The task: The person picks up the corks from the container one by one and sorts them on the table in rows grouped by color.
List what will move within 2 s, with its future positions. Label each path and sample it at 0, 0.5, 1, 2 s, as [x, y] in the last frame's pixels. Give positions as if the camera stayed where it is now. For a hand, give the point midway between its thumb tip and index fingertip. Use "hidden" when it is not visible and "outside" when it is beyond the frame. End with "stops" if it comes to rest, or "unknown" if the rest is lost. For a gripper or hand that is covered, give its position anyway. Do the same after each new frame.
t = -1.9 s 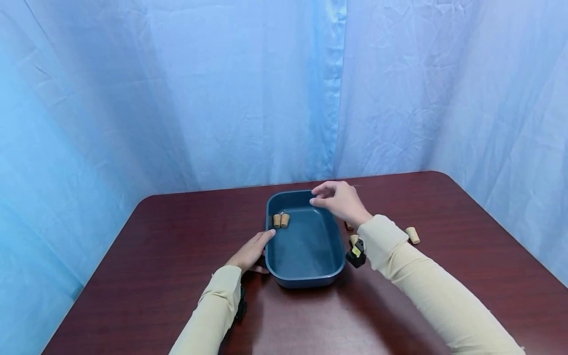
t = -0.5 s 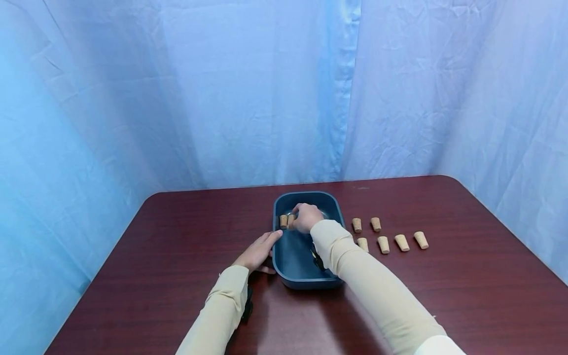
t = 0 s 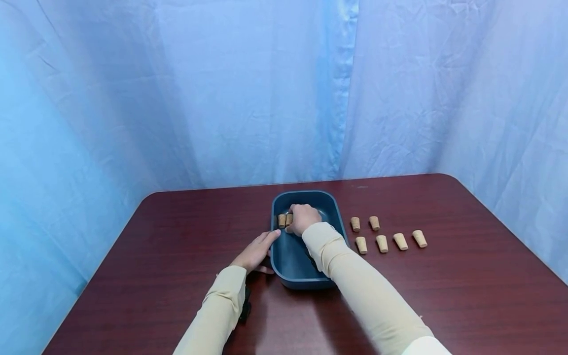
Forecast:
brown cork: [289, 220] [291, 221] [293, 220] [303, 204]
right hand: [293, 221] [293, 222] [294, 223] [305, 208]

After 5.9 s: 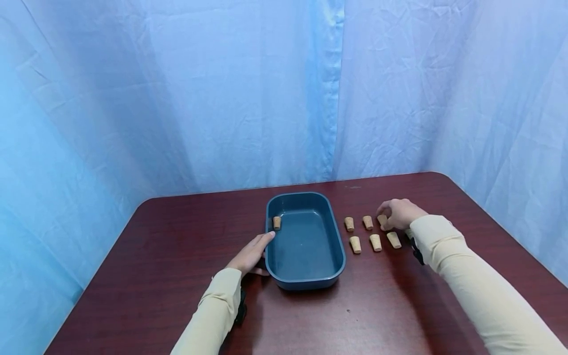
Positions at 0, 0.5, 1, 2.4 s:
right hand: [383, 219] [374, 204] [348, 202] [294, 208]

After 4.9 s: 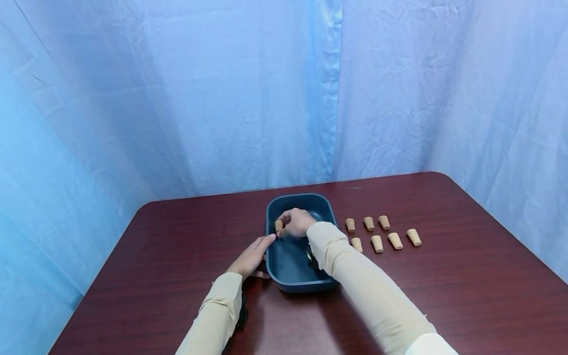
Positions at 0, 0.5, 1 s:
brown cork: [279, 226] [282, 220] [286, 210]
right hand: [282, 226] [285, 222] [290, 212]

